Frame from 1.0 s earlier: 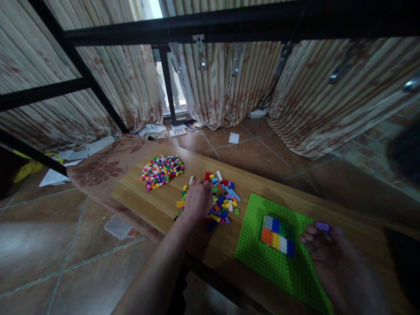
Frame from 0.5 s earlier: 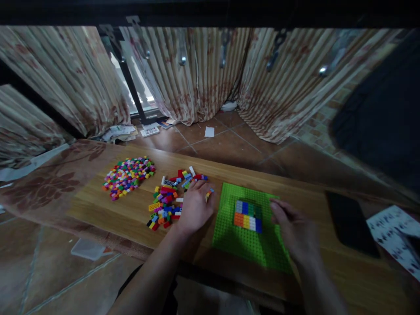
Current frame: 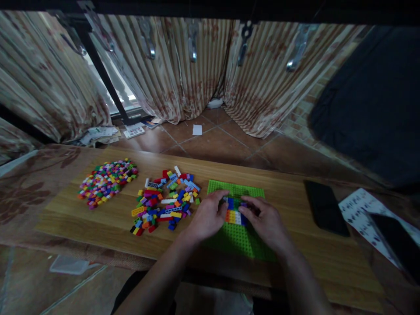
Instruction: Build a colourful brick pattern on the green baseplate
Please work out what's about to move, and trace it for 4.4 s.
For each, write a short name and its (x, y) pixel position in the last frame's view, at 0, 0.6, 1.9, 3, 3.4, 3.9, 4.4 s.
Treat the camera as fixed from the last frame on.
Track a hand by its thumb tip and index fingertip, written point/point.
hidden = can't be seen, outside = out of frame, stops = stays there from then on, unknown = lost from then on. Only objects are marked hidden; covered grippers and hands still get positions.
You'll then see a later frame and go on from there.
small purple brick: hidden (244, 202) (230, 202) hidden hidden hidden hidden
red square brick: hidden hidden hidden (186, 178) (187, 174) (219, 199) (239, 198)
left hand: (226, 204)/(231, 193) (226, 204)/(232, 195) (226, 199)/(231, 198) (157, 194)/(165, 194) (158, 190)/(165, 188) (215, 202)/(220, 194) (240, 204)/(240, 198)
right hand: (241, 207)/(240, 199) (247, 204)/(243, 198) (231, 207)/(229, 200) (188, 179)/(183, 177) (182, 178)/(181, 178) (219, 191)/(216, 194) (244, 204)/(239, 198)

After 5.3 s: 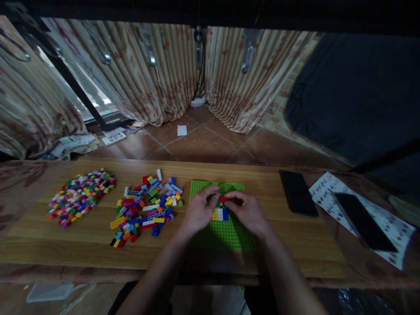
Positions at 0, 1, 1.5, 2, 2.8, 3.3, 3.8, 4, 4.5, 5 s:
small light blue brick: hidden hidden hidden hidden hidden hidden (212, 197) (212, 194) (206, 195) (228, 184)
small yellow brick: hidden hidden hidden hidden hidden (209, 204) (204, 201) (201, 198) hidden hidden
left hand: (217, 196)/(222, 189) (219, 197)/(223, 192) (174, 178)/(177, 173) (141, 183)/(145, 178) (148, 187)/(153, 183) (212, 209)/(216, 201) (211, 204)/(211, 198) (209, 201)/(207, 197) (206, 195)/(206, 195) (179, 188)/(178, 186)
right hand: (226, 201)/(223, 199) (225, 202)/(221, 200) (236, 190)/(234, 190) (231, 194)/(231, 193) (228, 192)/(228, 189) (211, 200)/(209, 197) (213, 194)/(210, 189) (214, 191)/(211, 186) (207, 199)/(202, 190) (225, 187)/(227, 179)

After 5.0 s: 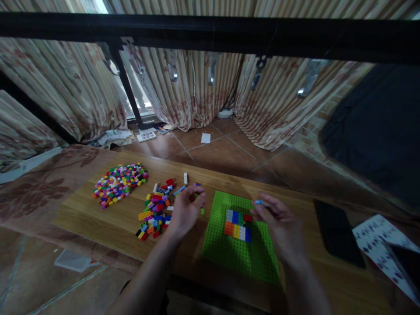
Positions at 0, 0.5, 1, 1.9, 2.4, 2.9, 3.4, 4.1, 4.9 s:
small light blue brick: (259, 202) (257, 220) (255, 221) (250, 223) stops
left hand: (208, 195)/(206, 192) (176, 195)/(182, 192) (212, 205)/(217, 201) (231, 221)/(233, 208) (231, 221)/(233, 208) (231, 221)/(233, 209) (239, 218)/(231, 210) (234, 214)/(232, 208) (228, 212)/(230, 212)
right hand: (256, 205)/(258, 197) (256, 223)/(252, 218) (256, 223)/(252, 220) (251, 228)/(250, 226) (251, 226)/(250, 226) (249, 225)/(248, 225) (249, 219)/(247, 224) (250, 216)/(252, 222) (248, 217)/(247, 218)

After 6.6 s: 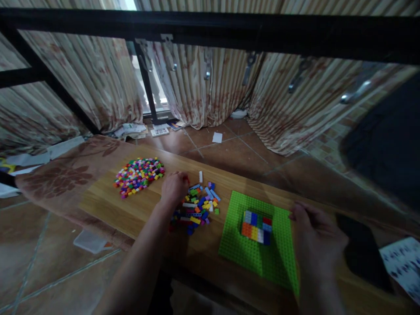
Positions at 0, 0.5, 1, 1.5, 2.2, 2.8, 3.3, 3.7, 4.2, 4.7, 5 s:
red square brick: (186, 178) (186, 177) (246, 214) (254, 221) (254, 223) (250, 225) (250, 225) (250, 226) stops
left hand: (185, 180)/(188, 180) (187, 179)/(189, 174) (250, 209)/(246, 212) (256, 212)/(252, 223) (242, 216)/(244, 223) (243, 221)/(245, 229) (247, 221)/(246, 230) (247, 221)/(247, 229) (246, 220)/(245, 228) (250, 217)/(245, 224) (249, 218)/(248, 223)
right hand: (296, 205)/(296, 203) (312, 208)/(309, 205) (260, 222)/(256, 211) (254, 226)/(250, 218) (256, 226)/(252, 222) (255, 226)/(253, 221) (255, 222)/(256, 220) (255, 222)/(256, 221) (257, 221)/(257, 220) (277, 215)/(275, 217) (267, 219)/(265, 220)

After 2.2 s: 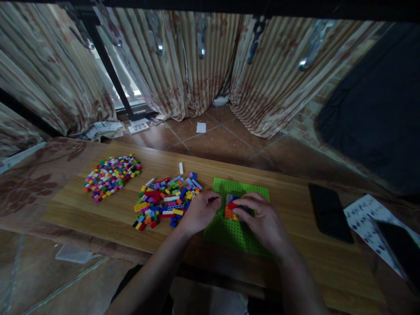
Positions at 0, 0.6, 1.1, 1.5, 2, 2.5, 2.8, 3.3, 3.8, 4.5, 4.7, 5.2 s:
left hand: (222, 201)/(224, 207) (223, 206)/(226, 213) (226, 205)/(226, 214) (227, 205)/(228, 212) (226, 204)/(226, 212) (229, 200)/(226, 209) (229, 202)/(229, 206) (229, 203)/(229, 207) (230, 204)/(227, 210) stops
right hand: (234, 209)/(231, 205) (234, 209)/(232, 204) (235, 205)/(236, 202) (235, 204)/(236, 203) (235, 203)/(237, 203) (254, 195)/(254, 197) (246, 200)/(246, 201) (246, 201)/(246, 202) (246, 202)/(247, 203) (243, 202)/(245, 204) stops

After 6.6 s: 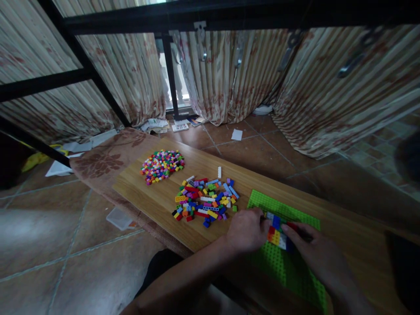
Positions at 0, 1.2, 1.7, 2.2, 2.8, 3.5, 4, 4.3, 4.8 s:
dark blue brick: hidden hidden hidden hidden (257, 205) (328, 221) (303, 233) (298, 231) (294, 235)
left hand: (269, 222)/(264, 226) (268, 222)/(265, 224) (226, 192)/(225, 190) (215, 193)/(216, 193) (263, 204)/(257, 206) (272, 211)/(263, 218) (267, 217)/(264, 222) (267, 219)/(265, 223) (265, 224)/(267, 227)
right hand: (284, 225)/(287, 228) (283, 226)/(288, 228) (284, 225)/(287, 226) (286, 223)/(285, 225) (308, 218)/(303, 213) (332, 227)/(330, 221) (310, 238)/(304, 231) (307, 236)/(300, 229) (301, 237)/(292, 229)

